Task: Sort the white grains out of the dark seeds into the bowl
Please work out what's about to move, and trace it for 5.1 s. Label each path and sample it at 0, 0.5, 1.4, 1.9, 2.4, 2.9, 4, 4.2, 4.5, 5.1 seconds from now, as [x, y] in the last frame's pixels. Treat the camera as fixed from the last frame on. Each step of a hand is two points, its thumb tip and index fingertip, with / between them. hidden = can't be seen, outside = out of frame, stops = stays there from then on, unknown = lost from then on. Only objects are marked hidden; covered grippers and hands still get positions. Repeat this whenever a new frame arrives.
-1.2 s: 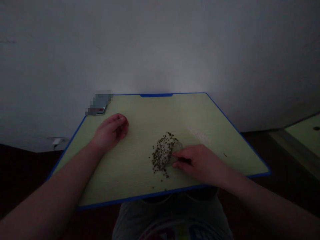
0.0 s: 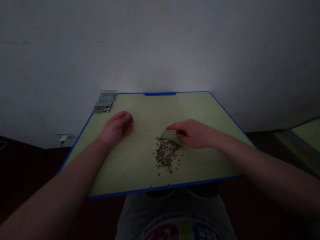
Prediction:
clear plastic scraper: [170, 135] [175, 133] [187, 128] [174, 139] [171, 155] [174, 145] [193, 143] [191, 150] [190, 148] [196, 162]
right hand: [180, 132]/[167, 128] [180, 212]/[163, 198] [195, 135]/[187, 129] [184, 141]/[175, 135] [176, 170]/[168, 160] [181, 153]/[174, 145] [204, 149]/[195, 145] [205, 156]/[196, 151] [205, 154]/[194, 150] [212, 165]/[201, 161]

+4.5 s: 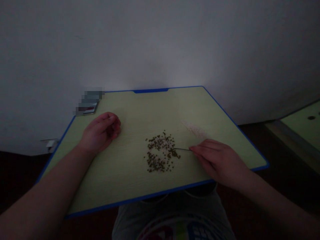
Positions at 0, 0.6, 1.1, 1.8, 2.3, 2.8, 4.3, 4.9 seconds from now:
clear plastic scraper: [183, 149] [191, 165] [195, 166] [201, 160] [191, 163] [190, 162] [184, 160] [182, 157]
right hand: [199, 156]/[188, 151] [208, 167]/[196, 164] [213, 173]/[202, 168] [217, 171]/[209, 166] [208, 177]/[199, 169] [206, 173]/[195, 165] [195, 173]/[187, 163] [196, 170]/[188, 159]

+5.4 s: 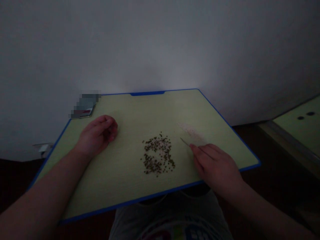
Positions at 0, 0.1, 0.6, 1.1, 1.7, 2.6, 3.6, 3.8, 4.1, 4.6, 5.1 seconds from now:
clear plastic scraper: [186, 143] [179, 143] [183, 142] [177, 158] [183, 162] [181, 167] [183, 177] [184, 180] [181, 180] [182, 176] [182, 180]
right hand: [194, 155]/[189, 146] [188, 155]/[182, 146] [192, 153]/[186, 144] [193, 169]/[183, 161] [201, 170]/[188, 164] [200, 174]/[186, 170] [200, 180]/[189, 176] [201, 183]/[189, 178] [199, 184]/[187, 179] [201, 181]/[189, 177] [200, 184]/[188, 180]

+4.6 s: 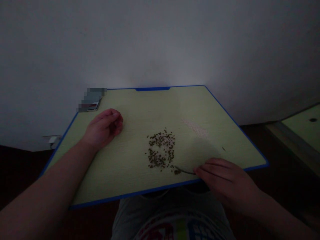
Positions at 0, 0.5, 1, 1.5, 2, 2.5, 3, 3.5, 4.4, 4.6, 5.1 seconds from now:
clear plastic scraper: [187, 171] [187, 175] [187, 174] [187, 171] [184, 172] [183, 171] [183, 166] [187, 155] [181, 151] [188, 145] [190, 138]
right hand: [206, 177]/[194, 172] [206, 180]/[193, 175] [206, 178]/[192, 174] [206, 176]/[193, 171] [203, 177]/[191, 172] [203, 177]/[189, 172] [201, 176]/[189, 169] [200, 167]/[192, 158] [194, 164]/[186, 154] [196, 159]/[191, 149] [198, 150]/[193, 142]

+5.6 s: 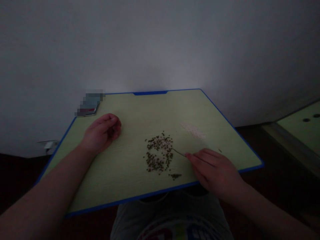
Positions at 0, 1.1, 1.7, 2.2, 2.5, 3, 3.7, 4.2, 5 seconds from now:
clear plastic scraper: [181, 153] [181, 167] [180, 167] [179, 167] [181, 167] [181, 169] [177, 171] [181, 176] [178, 169]
right hand: [194, 164]/[184, 156] [198, 174]/[186, 168] [198, 175]/[187, 170] [198, 174]/[186, 169] [199, 174]/[188, 169] [197, 172]/[186, 168] [197, 175]/[186, 172] [197, 178]/[187, 175] [196, 173]/[185, 171]

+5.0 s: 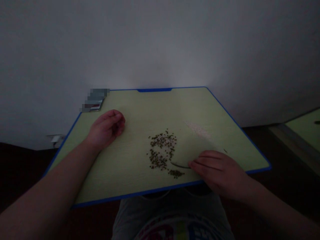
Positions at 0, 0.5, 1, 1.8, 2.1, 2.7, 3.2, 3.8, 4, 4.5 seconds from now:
clear plastic scraper: [182, 166] [185, 173] [181, 173] [184, 162] [190, 149] [192, 128] [194, 131] [191, 132] [194, 131] [193, 138]
right hand: [201, 171]/[189, 168] [202, 175]/[191, 172] [199, 178]/[188, 173] [198, 174]/[190, 167] [203, 160]/[196, 153] [203, 137]/[197, 132] [201, 138]/[197, 136] [202, 137]/[196, 135] [203, 138]/[196, 134] [199, 148]/[194, 142]

